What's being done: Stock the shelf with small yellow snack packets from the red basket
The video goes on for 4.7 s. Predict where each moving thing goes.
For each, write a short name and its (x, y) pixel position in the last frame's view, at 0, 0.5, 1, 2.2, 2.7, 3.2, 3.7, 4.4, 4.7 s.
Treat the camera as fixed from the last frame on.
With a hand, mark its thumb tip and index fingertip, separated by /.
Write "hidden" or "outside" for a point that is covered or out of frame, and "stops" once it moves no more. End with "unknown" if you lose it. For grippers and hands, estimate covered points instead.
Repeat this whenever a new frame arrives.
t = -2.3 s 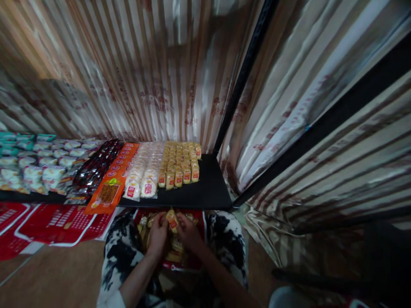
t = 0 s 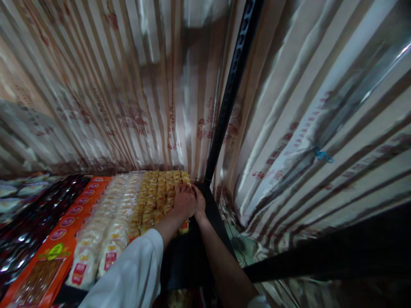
small yellow snack packet: hidden hidden hidden hidden hidden (155, 302) outside outside outside
left hand: (194, 197)/(197, 192) (194, 198)/(197, 193) (201, 247)/(207, 227) unknown
right hand: (191, 194)/(189, 185) (193, 194)/(191, 185) (201, 214)/(196, 204) (158, 304)/(153, 301) (157, 303)/(157, 290) unknown

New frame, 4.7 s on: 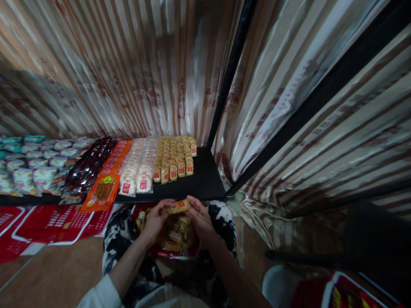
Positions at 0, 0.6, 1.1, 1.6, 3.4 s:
small yellow snack packet: (179, 206) (191, 188) (202, 157) (198, 148) (194, 150)
left hand: (170, 213)/(173, 207) (188, 188)/(191, 183) (200, 162)/(206, 155) (199, 158)/(200, 154) (204, 167)/(206, 162)
right hand: (187, 205)/(187, 198) (194, 192)/(192, 185) (202, 163)/(203, 158) (199, 155)/(199, 152) (203, 160)/(203, 154)

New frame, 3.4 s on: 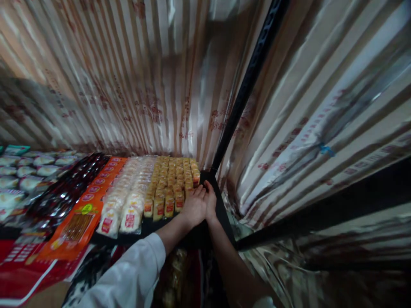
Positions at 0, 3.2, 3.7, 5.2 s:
small yellow snack packet: hidden (153, 264) (168, 246) (197, 182)
left hand: (207, 203)/(208, 195) (147, 267)/(147, 267) (168, 256)/(166, 244) (204, 199)/(199, 193)
right hand: (205, 190)/(205, 182) (163, 277)/(158, 256) (176, 263)/(175, 244) (200, 185)/(201, 180)

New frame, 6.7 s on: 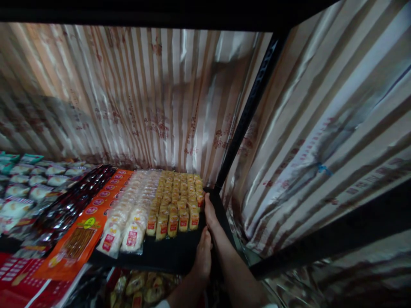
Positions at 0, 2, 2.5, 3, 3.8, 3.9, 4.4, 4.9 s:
small yellow snack packet: hidden (150, 292) (150, 298) (165, 293) (209, 215) (205, 208) (201, 205) (200, 206)
right hand: (207, 194)/(199, 190) (162, 298)/(156, 280) (163, 298)/(160, 288) (172, 306)/(171, 279) (210, 221)/(211, 213) (208, 214)/(208, 207) stops

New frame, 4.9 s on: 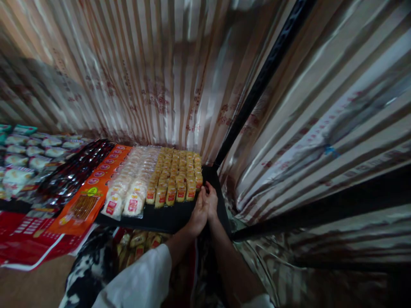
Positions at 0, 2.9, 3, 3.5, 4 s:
small yellow snack packet: hidden (155, 252) (156, 253) (185, 233) (206, 199)
left hand: (207, 202)/(203, 191) (144, 263)/(142, 256) (144, 266)/(142, 259) (181, 245)/(176, 240) (204, 223)/(203, 210)
right hand: (203, 188)/(205, 183) (164, 252)/(164, 243) (164, 252)/(165, 242) (188, 232)/(191, 219) (209, 197)/(211, 189)

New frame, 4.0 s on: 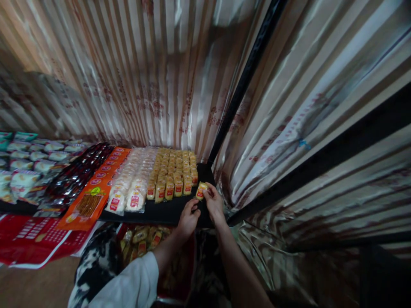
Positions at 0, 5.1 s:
small yellow snack packet: (201, 191) (195, 181)
left hand: (200, 212)/(199, 201) (158, 239)/(158, 230)
right hand: (203, 189)/(205, 182) (172, 230)/(168, 245)

